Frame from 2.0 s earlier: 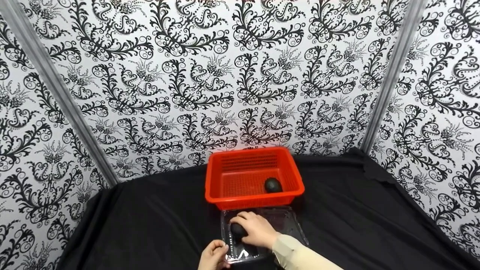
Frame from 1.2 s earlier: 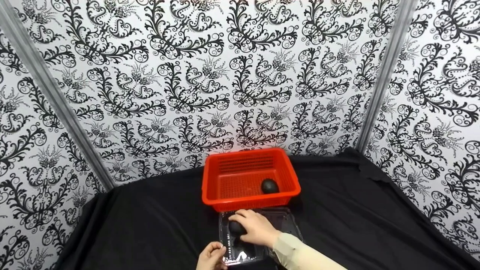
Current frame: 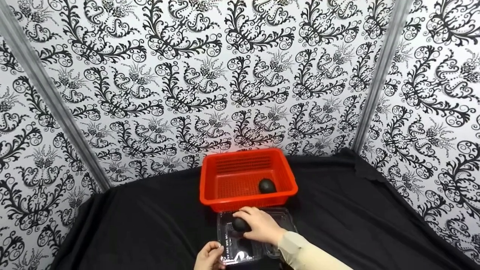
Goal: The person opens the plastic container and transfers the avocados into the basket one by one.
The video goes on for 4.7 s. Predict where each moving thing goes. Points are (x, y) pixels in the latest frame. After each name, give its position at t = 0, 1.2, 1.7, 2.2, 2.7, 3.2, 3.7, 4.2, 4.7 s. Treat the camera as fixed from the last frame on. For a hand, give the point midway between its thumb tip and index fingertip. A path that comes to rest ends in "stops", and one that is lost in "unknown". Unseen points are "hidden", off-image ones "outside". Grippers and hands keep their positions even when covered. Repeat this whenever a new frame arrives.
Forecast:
dark avocado: (241, 224) (243, 219) (245, 218) (246, 216) (246, 212) (245, 208) (243, 204) (244, 201) (244, 197)
right hand: (240, 227) (242, 222) (243, 221) (245, 218) (245, 215) (244, 211) (242, 207) (242, 203) (242, 200)

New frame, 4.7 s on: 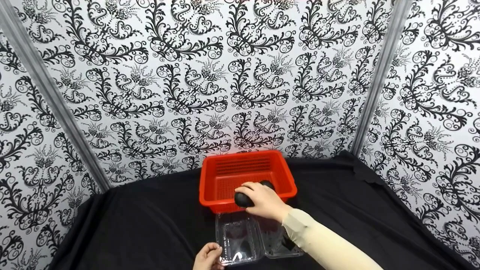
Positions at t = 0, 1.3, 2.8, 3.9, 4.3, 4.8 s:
dark avocado: (244, 199) (244, 189) (245, 181) stops
right hand: (242, 201) (243, 191) (244, 183) stops

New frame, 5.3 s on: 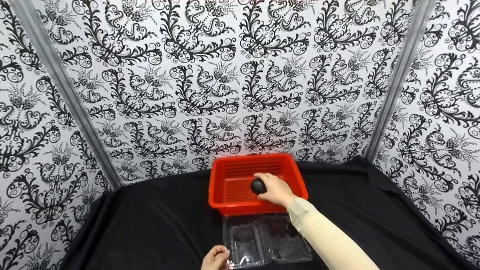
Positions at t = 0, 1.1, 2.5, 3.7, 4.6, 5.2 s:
dark avocado: (259, 186) (261, 187) (262, 191) (264, 195) (262, 198) (262, 198)
right hand: (257, 187) (259, 189) (260, 192) (261, 194) (266, 198) (274, 197)

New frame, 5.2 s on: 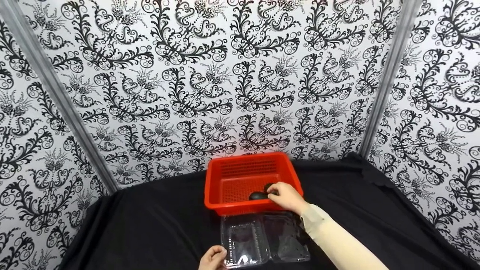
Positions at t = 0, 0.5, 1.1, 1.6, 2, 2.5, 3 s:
left hand: (227, 253) (227, 253) (227, 253) (228, 254) (227, 253) (218, 249) (215, 242)
right hand: (270, 196) (275, 201) (281, 218) (286, 225) (289, 226) (296, 222) (299, 220)

